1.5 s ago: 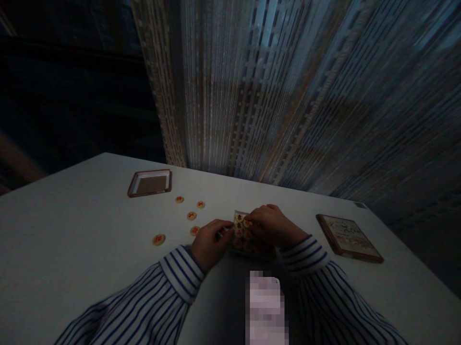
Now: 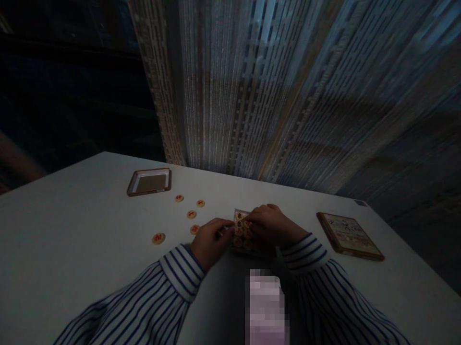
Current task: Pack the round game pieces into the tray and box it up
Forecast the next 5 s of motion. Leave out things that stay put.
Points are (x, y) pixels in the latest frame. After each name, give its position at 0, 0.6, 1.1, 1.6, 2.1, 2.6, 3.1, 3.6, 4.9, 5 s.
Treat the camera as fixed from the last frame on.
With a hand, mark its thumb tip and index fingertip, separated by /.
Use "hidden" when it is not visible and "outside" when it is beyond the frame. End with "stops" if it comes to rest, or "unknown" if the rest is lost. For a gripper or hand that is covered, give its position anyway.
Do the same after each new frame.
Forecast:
left hand: (231, 228)/(234, 225) (231, 229)/(234, 225) (231, 229)/(234, 226) (231, 229)/(234, 226) (231, 229)/(235, 227) (231, 228)/(234, 225) (233, 233)/(236, 228) (233, 251)/(237, 230) stops
right hand: (252, 226)/(245, 223) (252, 227)/(246, 224) (260, 220)/(251, 216) (255, 226)/(246, 225) (255, 222)/(246, 219) (258, 209)/(251, 206) (269, 237)/(259, 224) (270, 248)/(270, 226) (270, 253)/(267, 230) (270, 252)/(266, 231)

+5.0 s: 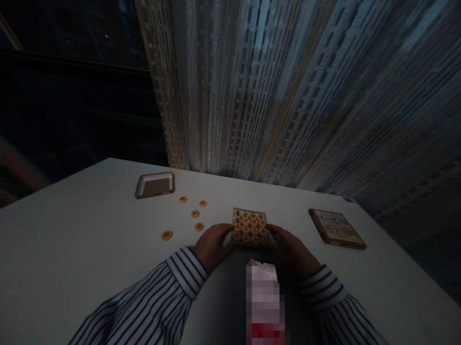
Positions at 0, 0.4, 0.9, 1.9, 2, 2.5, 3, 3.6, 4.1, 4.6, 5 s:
round wooden piece with red character: (200, 226) (200, 226) (200, 226) (200, 226) (200, 226) (200, 226) (201, 226) (201, 226) (204, 220) (210, 217) (229, 205)
left hand: (232, 243)/(235, 228) (230, 237)/(233, 233) (227, 239)/(229, 241) (221, 250)/(225, 250) (218, 246)/(222, 246) (208, 224)/(210, 221) (200, 232)/(204, 223) (199, 228)/(204, 222) (204, 224)/(208, 215) (212, 219)/(216, 212) (232, 208)/(230, 200)
right hand: (267, 244)/(263, 226) (272, 234)/(270, 226) (273, 234)/(270, 227) (271, 230)/(268, 227) (266, 229)/(263, 227) (242, 217)/(237, 214) (236, 213)/(232, 209) (237, 214)/(232, 209) (237, 214)/(233, 208) (244, 208)/(240, 201) (249, 204)/(244, 200)

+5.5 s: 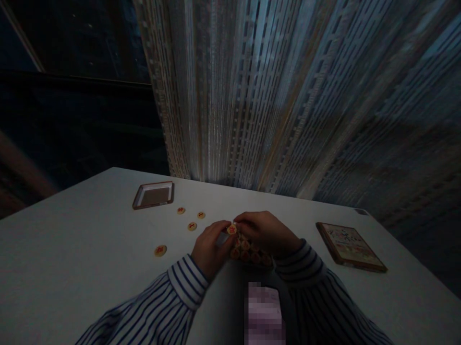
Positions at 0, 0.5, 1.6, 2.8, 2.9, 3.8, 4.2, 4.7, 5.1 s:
left hand: (232, 234)/(231, 225) (232, 234)/(233, 225) (226, 226)/(224, 223) (224, 236)/(230, 231) stops
right hand: (239, 226)/(231, 224) (238, 227)/(230, 227) (235, 227)/(231, 219) (240, 229)/(239, 226) (240, 230)/(240, 228) (238, 233)/(240, 234) stops

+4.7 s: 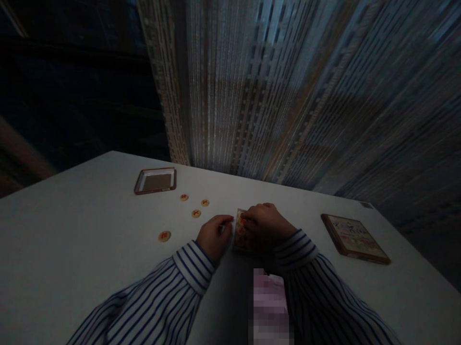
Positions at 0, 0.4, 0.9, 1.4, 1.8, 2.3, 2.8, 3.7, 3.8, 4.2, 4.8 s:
left hand: (228, 224)/(234, 219) (229, 225)/(235, 220) (229, 224)/(234, 219) (229, 225)/(233, 220) (231, 225)/(233, 227) (232, 226)/(233, 228) (226, 235)/(225, 239) (166, 235)/(168, 223) (166, 237)/(166, 222) (167, 240)/(164, 237) (169, 238)/(168, 229)
right hand: (246, 222)/(243, 222) (245, 222)/(242, 221) (249, 216)/(244, 216) (255, 200)/(250, 199) (256, 217)/(250, 213) (250, 217)/(247, 219) (250, 216)/(252, 220) (221, 233)/(214, 229) (214, 233)/(208, 230) (210, 238)/(204, 234) (216, 235)/(210, 231)

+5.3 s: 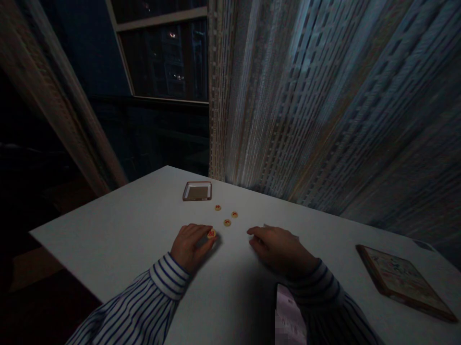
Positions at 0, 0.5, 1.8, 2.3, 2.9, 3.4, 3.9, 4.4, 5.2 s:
round wooden piece with red character: (211, 234) (227, 227) (266, 227) (266, 227) (265, 225) (273, 221) (274, 224) (271, 228) (270, 230)
left hand: (214, 237)/(214, 230) (228, 230)/(230, 221) (267, 232)/(267, 221) (265, 226)/(263, 222) (262, 224)/(261, 223) (261, 235)/(261, 232) stops
right hand: (253, 241)/(247, 235) (258, 238)/(251, 230) (272, 225)/(265, 223) (272, 225)/(265, 224) (266, 229)/(262, 222) (276, 226)/(272, 220) (274, 227)/(273, 224) (273, 233)/(270, 227) (272, 231)/(271, 234)

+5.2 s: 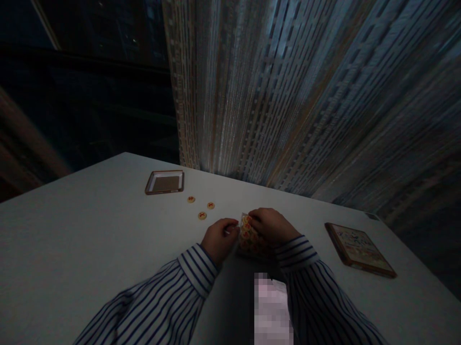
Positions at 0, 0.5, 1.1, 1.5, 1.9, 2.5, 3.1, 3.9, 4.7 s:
left hand: (237, 229)/(239, 224) (236, 229)/(238, 224) (237, 229)/(239, 225) (237, 229)/(239, 225) (237, 229)/(239, 225) (237, 229)/(239, 225) (238, 230)/(239, 225) (243, 252)/(245, 228) (241, 250)/(245, 228)
right hand: (250, 220)/(250, 223) (252, 219)/(249, 220) (252, 219)/(248, 220) (251, 219)/(248, 221) (252, 220)/(249, 221) (253, 222)/(249, 219) (259, 216)/(253, 211) (279, 261)/(277, 238) (277, 260)/(272, 240)

